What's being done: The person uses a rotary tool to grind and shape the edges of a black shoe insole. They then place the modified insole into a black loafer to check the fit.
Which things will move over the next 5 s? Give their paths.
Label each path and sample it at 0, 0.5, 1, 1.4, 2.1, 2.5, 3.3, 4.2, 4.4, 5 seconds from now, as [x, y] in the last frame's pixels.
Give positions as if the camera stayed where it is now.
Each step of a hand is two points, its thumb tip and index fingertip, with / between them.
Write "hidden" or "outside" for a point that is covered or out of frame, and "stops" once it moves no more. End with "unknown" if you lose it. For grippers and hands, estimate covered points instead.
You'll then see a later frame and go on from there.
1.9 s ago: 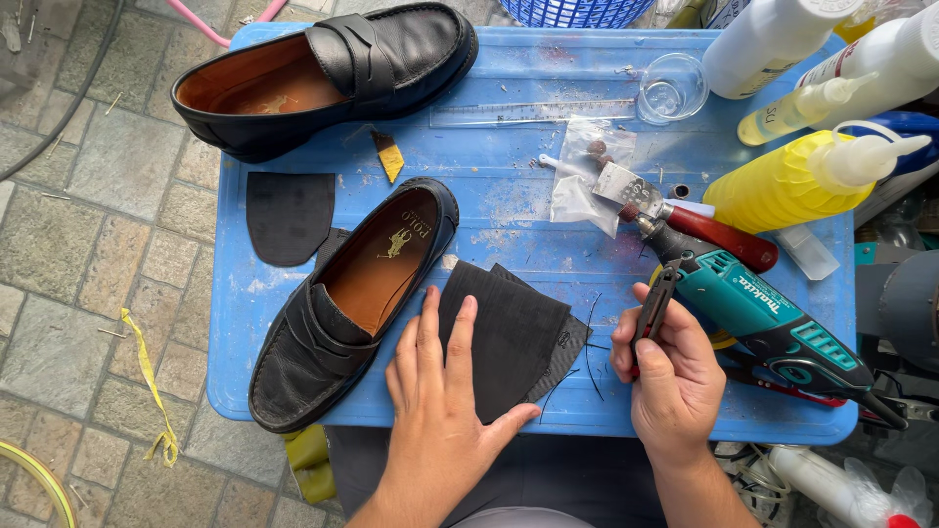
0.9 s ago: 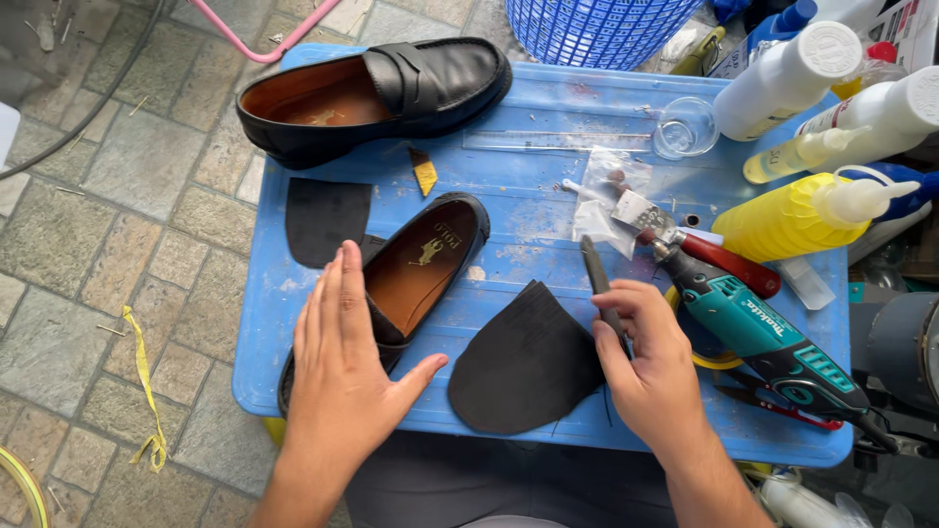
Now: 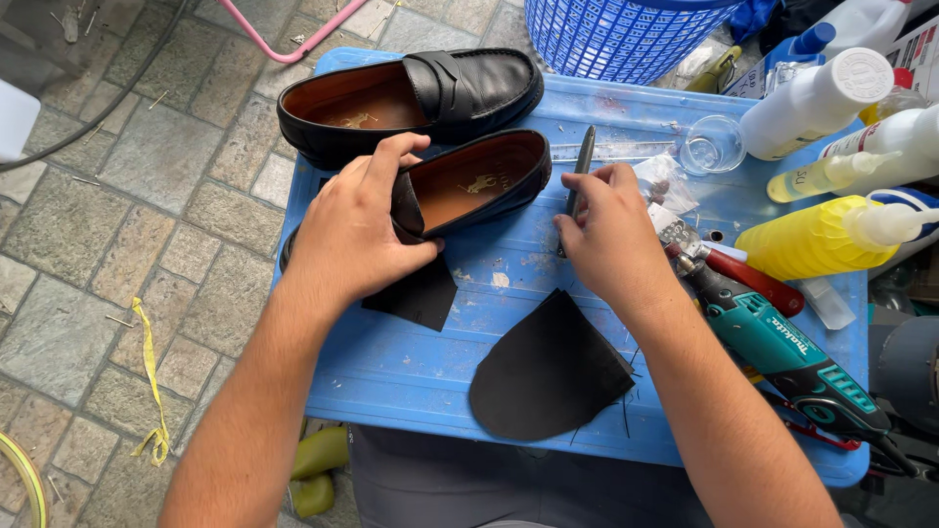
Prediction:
black leather loafer: [425, 198] [407, 193] stops
slim grey utility knife: [577, 183] [553, 194] [547, 198] stops
black rounded insole piece: [547, 370] [547, 370] [547, 370] [547, 370] [547, 370] [547, 370] [516, 352] [536, 381] [538, 384] [529, 349]
small black angular rubber piece: [417, 295] [417, 295] [407, 278] [416, 305] [520, 339] [524, 292] [373, 287] stops
left hand: [436, 248]/[420, 138] [417, 237]/[422, 166] [438, 299]/[387, 283] [355, 320]/[351, 295] [441, 263]/[440, 243] [483, 319]/[475, 298] [449, 345]/[417, 294] [491, 394]/[506, 363] [480, 391]/[507, 382] [488, 346]/[487, 320]
right hand: [559, 222]/[563, 181] [539, 227]/[543, 192] [568, 294]/[574, 257] [560, 320]/[564, 287] [567, 354]/[536, 335] [560, 349]/[557, 299] [558, 397]/[583, 341] [600, 393]/[571, 370] [612, 384]/[573, 369] [597, 375]/[619, 314]

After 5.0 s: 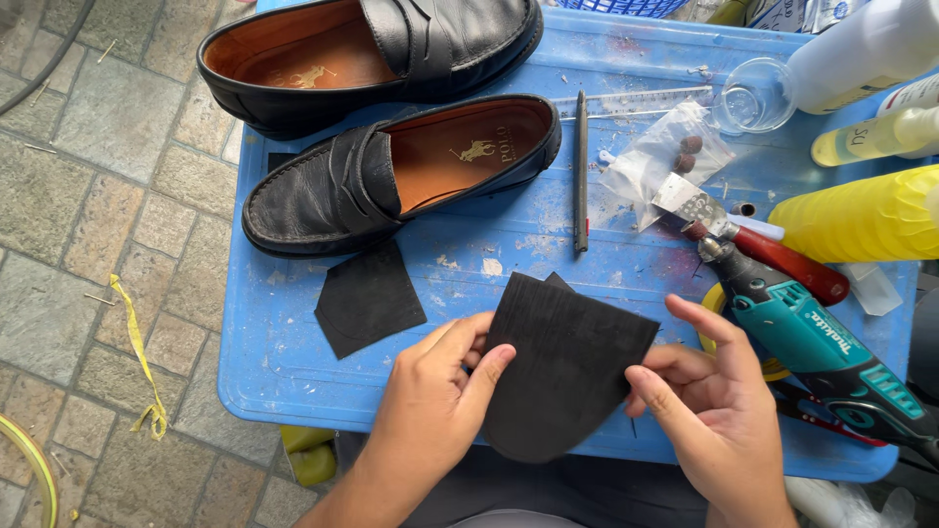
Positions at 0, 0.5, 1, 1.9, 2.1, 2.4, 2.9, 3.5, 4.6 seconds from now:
black rounded insole piece: [562, 364] [560, 360] [498, 322] [485, 317] [485, 317] [493, 319] [478, 365] [586, 335] [559, 333]
teal Makita rotary tool: [811, 343] [811, 343] [779, 327] [693, 363] [692, 370] [812, 415] [777, 411] [741, 396] [725, 409]
yellow tape roll: [748, 327] [748, 327] [748, 327] [748, 327] [748, 327] [748, 327] [674, 318] [594, 336] [594, 336]
left hand: [509, 356]/[506, 321] [532, 368]/[499, 289] [527, 370]/[465, 261] outside/[615, 410] [670, 527]/[628, 418] [527, 357]/[462, 277] [461, 305]/[435, 290] [595, 276]/[553, 258] [539, 426]/[570, 305]
right hand: [635, 380]/[661, 306] [770, 397]/[817, 364] [750, 357]/[806, 277] [714, 329]/[654, 285] [705, 342]/[660, 293] [769, 413]/[782, 351] [740, 402]/[742, 334] [720, 402]/[680, 318] [680, 430]/[702, 360]

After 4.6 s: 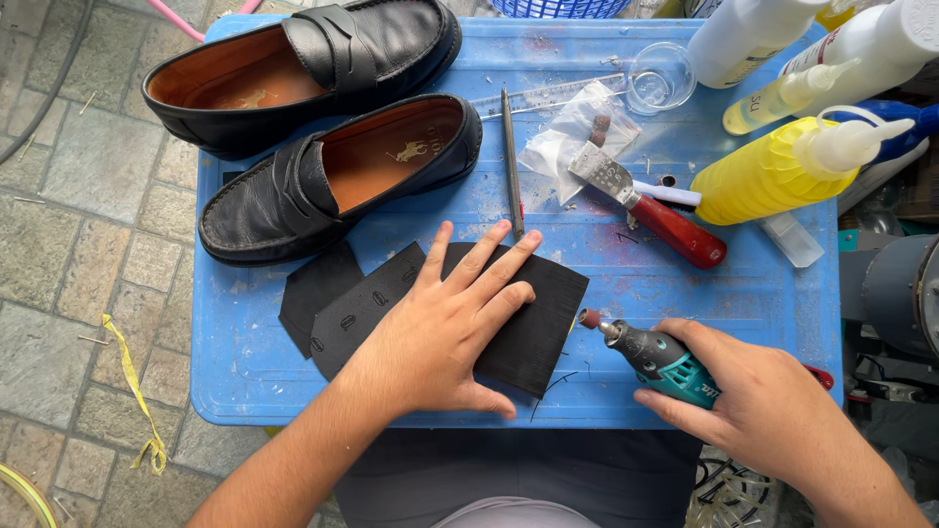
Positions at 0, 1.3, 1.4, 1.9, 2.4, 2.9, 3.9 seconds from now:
black rounded insole piece: [514, 315] [482, 336] [483, 344] [483, 339] [483, 339] [479, 338] [482, 323]
teal Makita rotary tool: [684, 375] [675, 356] [673, 357] [656, 379] [653, 382] [660, 356] [633, 404]
left hand: [507, 410]/[523, 289] [524, 293]/[531, 289] [526, 297]/[535, 294] [531, 292]/[531, 292] [530, 292]/[530, 292] [530, 293]/[530, 293] [527, 273]/[528, 271]
right hand: [645, 401]/[662, 333] [639, 388]/[644, 307] [639, 389]/[642, 307] [623, 402]/[623, 328] [620, 407]/[623, 329] [628, 385]/[644, 304] [606, 429]/[606, 352]

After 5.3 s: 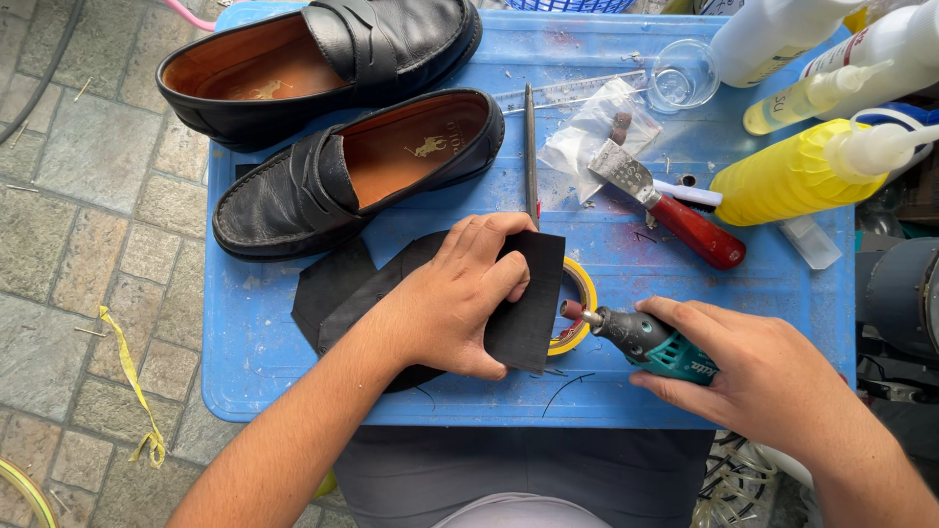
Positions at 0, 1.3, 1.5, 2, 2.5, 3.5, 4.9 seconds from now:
teal Makita rotary tool: [681, 353] [667, 376] [666, 390] [659, 406] [666, 411] [684, 313] [673, 353]
left hand: [497, 365]/[507, 293] [505, 363]/[511, 286] [509, 362]/[512, 284] [510, 363]/[511, 281] [510, 364]/[514, 278] [498, 371]/[544, 214] [498, 373]/[548, 229]
right hand: [642, 385]/[644, 307] [636, 411]/[626, 326] [636, 426]/[622, 339] [627, 442]/[613, 350] [626, 450]/[612, 356] [656, 344]/[652, 263] [648, 382]/[635, 300]

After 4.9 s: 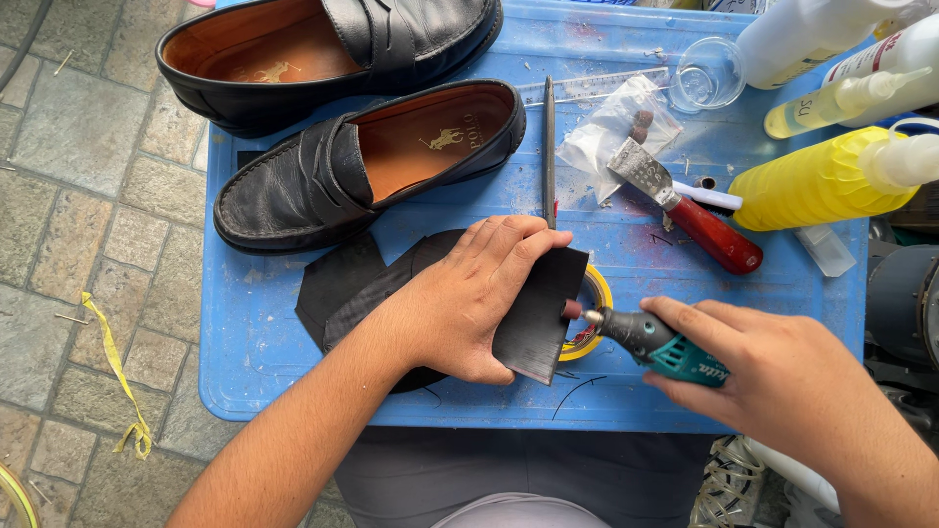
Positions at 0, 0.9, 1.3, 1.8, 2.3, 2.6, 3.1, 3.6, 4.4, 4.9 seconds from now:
teal Makita rotary tool: [684, 358] [680, 359] [679, 374] [674, 414] [694, 319] [685, 345] [663, 422] [666, 427] [690, 334] [695, 330]
left hand: [506, 375]/[564, 230] [508, 372]/[561, 224] [512, 367]/[559, 222] [530, 372]/[560, 223] [508, 374]/[564, 224] [510, 372]/[564, 224] [544, 377]/[561, 223] [529, 372]/[562, 223] [500, 384]/[568, 243] [500, 383]/[568, 243]
right hand: [657, 386]/[647, 304] [650, 388]/[644, 303] [645, 405]/[638, 314] [640, 450]/[625, 358] [665, 347]/[666, 265] [654, 372]/[654, 291] [634, 455]/[625, 366] [636, 465]/[620, 370] [665, 355]/[661, 273] [662, 358]/[666, 277]

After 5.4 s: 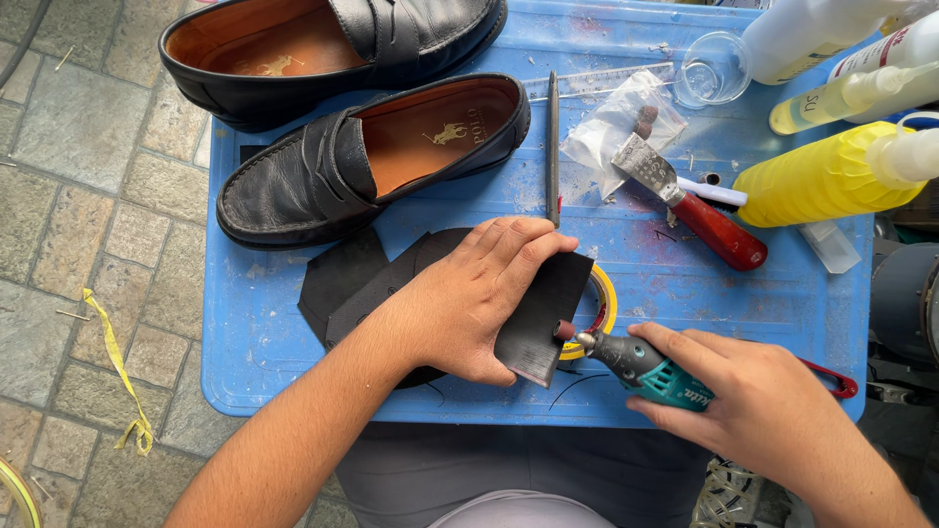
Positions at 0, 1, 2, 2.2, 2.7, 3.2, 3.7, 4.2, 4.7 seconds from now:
teal Makita rotary tool: [671, 381] [697, 336] [662, 408] [662, 431] [700, 318] [673, 372] [677, 385] [675, 357] [673, 390]
right hand: [639, 413]/[632, 326] [668, 362]/[672, 279] [638, 441]/[635, 355] [639, 464]/[623, 373] [674, 349]/[677, 265] [650, 401]/[647, 320] [651, 417]/[646, 330] [650, 388]/[649, 308] [643, 424]/[642, 336]

